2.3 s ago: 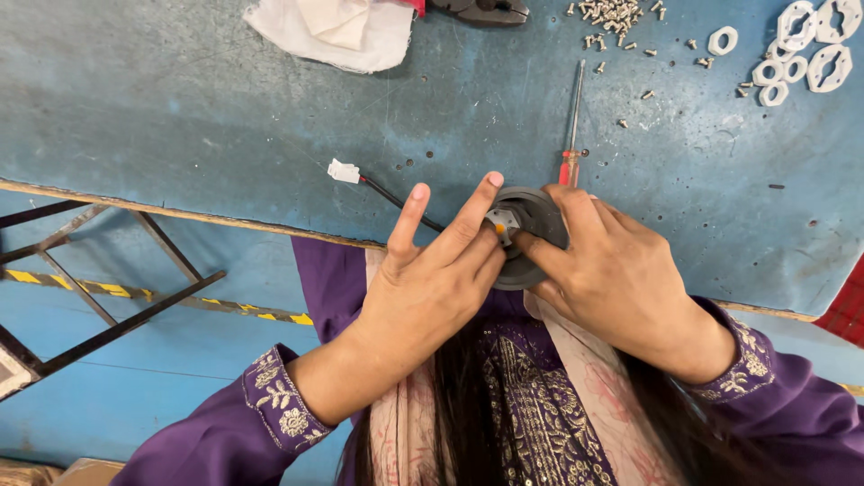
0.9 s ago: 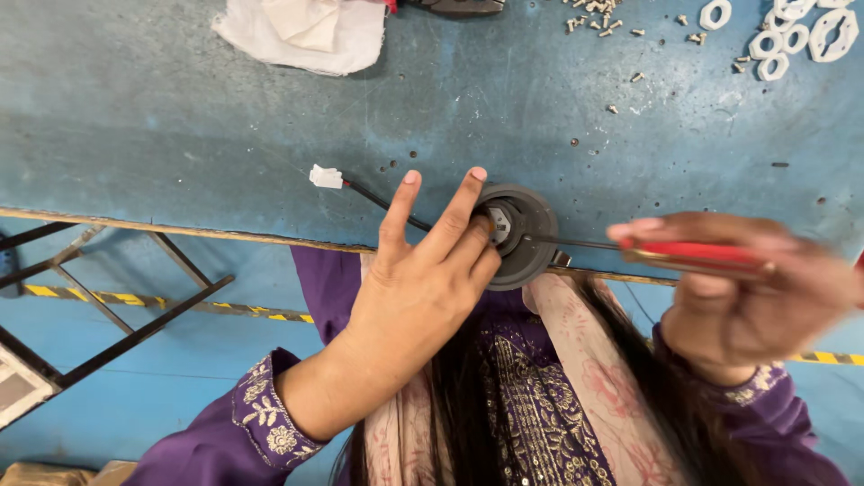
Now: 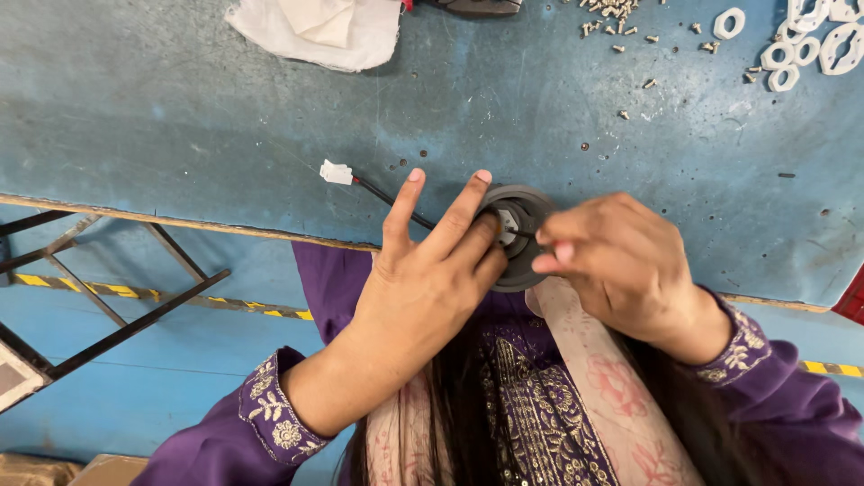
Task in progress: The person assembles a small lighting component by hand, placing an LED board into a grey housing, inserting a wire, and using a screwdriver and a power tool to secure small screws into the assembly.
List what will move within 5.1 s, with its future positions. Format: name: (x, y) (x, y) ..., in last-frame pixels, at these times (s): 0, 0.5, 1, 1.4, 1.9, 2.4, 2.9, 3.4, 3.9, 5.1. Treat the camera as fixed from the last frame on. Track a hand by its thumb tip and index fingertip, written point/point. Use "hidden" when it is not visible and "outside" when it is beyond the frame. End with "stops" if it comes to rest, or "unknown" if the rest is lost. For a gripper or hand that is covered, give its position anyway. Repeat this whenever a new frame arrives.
red-handled screwdriver: (537, 238) (565, 260) (574, 246) (573, 246) (580, 258) (574, 260) (572, 270) (576, 260) (580, 250) (691, 231)
left hand: (480, 266)/(485, 252) (477, 273)/(484, 257) (483, 262)/(488, 237) (486, 259)/(482, 253) (475, 258)/(476, 243) (482, 262)/(481, 244) (481, 267)/(484, 241) (472, 269)/(481, 232) (475, 271)/(478, 252) (469, 249)/(470, 256)
right hand: (531, 256)/(572, 244) (537, 268)/(594, 275) (547, 253)/(604, 249) (548, 254)/(606, 246) (560, 271)/(607, 262) (561, 267)/(599, 260) (565, 282)/(621, 273) (505, 268)/(522, 258) (565, 260)/(628, 245) (692, 222)/(784, 210)

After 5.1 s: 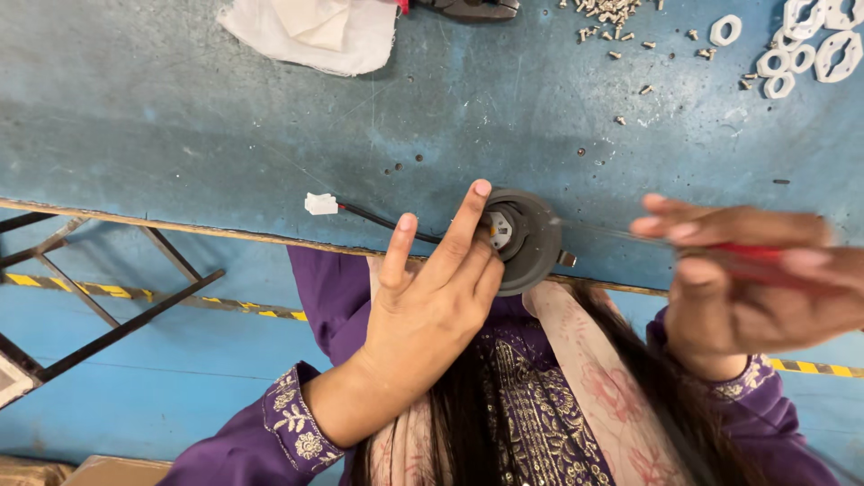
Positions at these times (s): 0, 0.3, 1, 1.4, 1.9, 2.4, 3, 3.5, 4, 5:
grey round lamp housing: (510, 242) (510, 245) (517, 245) (516, 244) (521, 246) (518, 248) (549, 245) (555, 241) (558, 242) (550, 229)
white LED board: (497, 229) (496, 234) (500, 233) (500, 230) (503, 233) (504, 237) (527, 232) (546, 229) (547, 227) (537, 212)
black wire with white connector: (365, 215) (365, 215) (365, 215) (365, 215) (365, 215) (365, 215) (375, 299) (380, 291) hidden hidden
red-handled screwdriver: (695, 248) (652, 154) (615, 154) stops
left hand: (472, 263)/(474, 270) (472, 264)/(474, 271) (483, 266)/(480, 264) (484, 269)/(476, 241) (484, 266)/(480, 253) (485, 265)/(478, 256) (513, 280)/(513, 247) (522, 265)/(527, 249) (519, 265)/(530, 243) (523, 262)/(531, 228)
right hand: (696, 240)/(789, 233) (650, 156)/(699, 154) (529, 266)/(515, 225) (539, 282)/(516, 232) (527, 279)/(517, 234) (520, 321)/(522, 262) (586, 261)/(572, 243) (579, 268)/(578, 234) (536, 270)/(591, 227) (547, 259)/(590, 207)

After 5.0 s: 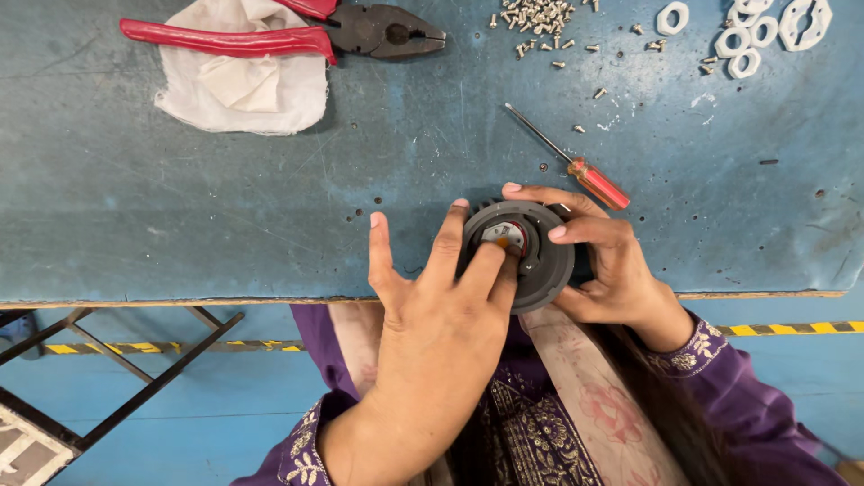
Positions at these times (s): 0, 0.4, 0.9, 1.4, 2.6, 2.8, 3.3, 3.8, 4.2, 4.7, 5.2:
left hand: (496, 293)/(500, 256) (497, 291)/(503, 248) (478, 302)/(487, 262) (480, 299)/(487, 275) (502, 307)/(498, 286) (500, 308)/(501, 270) (498, 312)/(501, 267) (497, 310)/(503, 269) (501, 314)/(503, 265) (502, 313)/(501, 260) (500, 317)/(498, 269)
right hand: (526, 281)/(553, 231) (549, 299)/(541, 253) (530, 297)/(521, 241) (535, 298)/(529, 251) (539, 295)/(534, 250) (528, 294)/(571, 231) (523, 280)/(566, 229) stops

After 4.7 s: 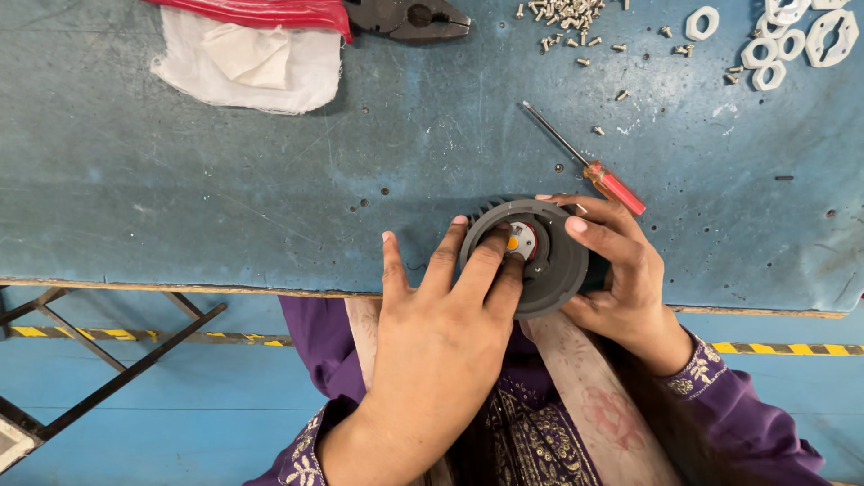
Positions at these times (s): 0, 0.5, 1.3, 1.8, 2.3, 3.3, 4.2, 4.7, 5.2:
red-handled screwdriver: (589, 165) (589, 165) (589, 165) (589, 165) (589, 165) (649, 304) (563, 260) (604, 247) (594, 248)
left hand: (507, 306)/(509, 252) (504, 310)/(505, 260) (503, 307)/(505, 255) (504, 312)/(502, 261) (505, 308)/(505, 263) (495, 310)/(492, 272) (496, 310)/(492, 270) (497, 308)/(494, 266) (486, 303)/(480, 267)
right hand: (524, 270)/(576, 218) (523, 272)/(575, 219) (525, 277)/(577, 223) (527, 272)/(577, 217) (543, 284)/(570, 236) (697, 318)/(771, 293) (557, 258)/(599, 253) (624, 262)/(683, 225) (597, 262)/(666, 226)

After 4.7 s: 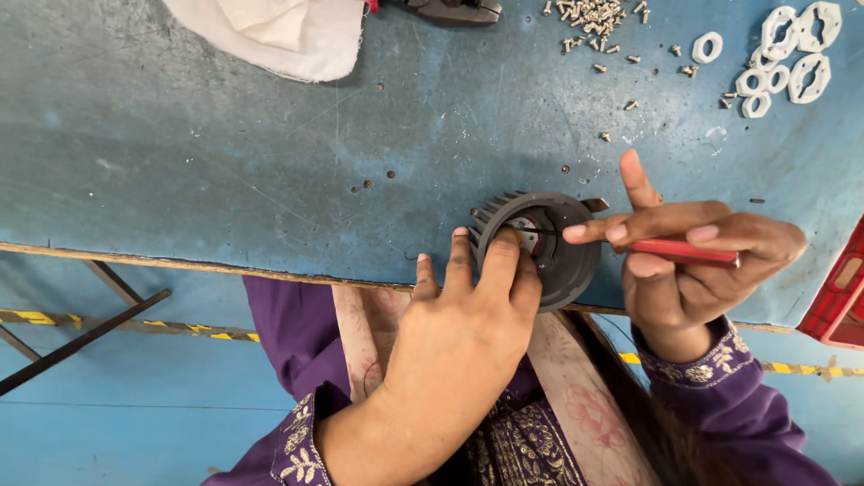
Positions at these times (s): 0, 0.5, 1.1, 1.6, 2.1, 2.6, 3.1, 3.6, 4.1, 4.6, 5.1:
white LED board: (522, 236) (523, 240) (531, 239) (534, 245) (536, 249) (533, 243) (530, 240) stops
red-handled screwdriver: (628, 243) (628, 241) (632, 254) (628, 257) (628, 260) (777, 264) (709, 233) (662, 185) stops
left hand: (510, 301)/(510, 259) (500, 296)/(496, 259) (501, 304)/(509, 277) (495, 302)/(510, 275) (499, 302)/(515, 268) (511, 308)/(519, 269) (511, 299)/(516, 259) (509, 296)/(521, 256) (506, 297)/(521, 250) stops
right hand: (643, 260)/(698, 228) (623, 256)/(693, 225) (617, 263)/(699, 238) (620, 263)/(680, 245) (628, 281)/(673, 255) (788, 287)/(839, 256) (733, 232)/(805, 234) (633, 246)/(687, 216) (651, 162)/(665, 143) (691, 91)/(702, 71) (738, 62)/(746, 46)

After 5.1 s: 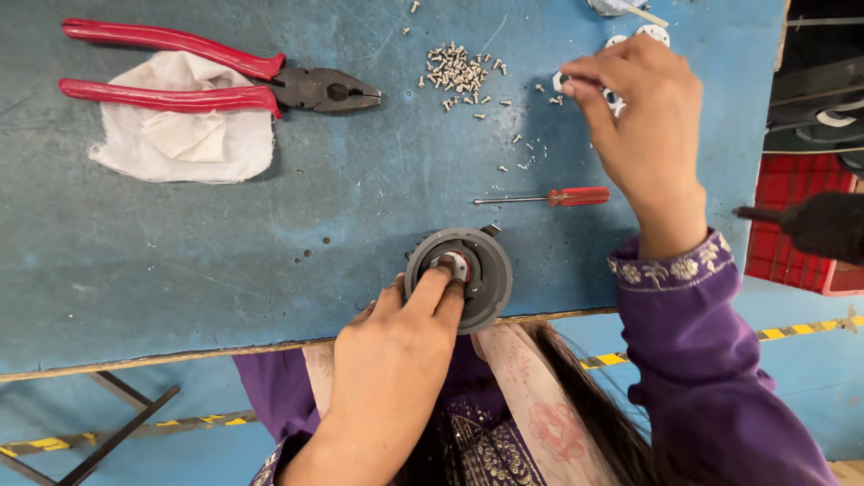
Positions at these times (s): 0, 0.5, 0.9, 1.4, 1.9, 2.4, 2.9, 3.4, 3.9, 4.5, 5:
green and black power screwdriver: (826, 224) (826, 224) (826, 224) (826, 224) (826, 224) (826, 224) outside outside outside outside outside
small silver screw: hidden hidden hidden hidden hidden hidden hidden (721, 163) (698, 136) (678, 199) (707, 210)
right hand: (577, 89)/(577, 77) (578, 113)/(571, 106) (641, 112)/(640, 98) (627, 84)/(614, 82) (627, 97)/(614, 94) (636, 113)/(644, 101) (670, 198)/(674, 190) (714, 165)/(720, 145) (699, 135)/(709, 116) (661, 192)/(684, 182) (703, 203)/(719, 188)

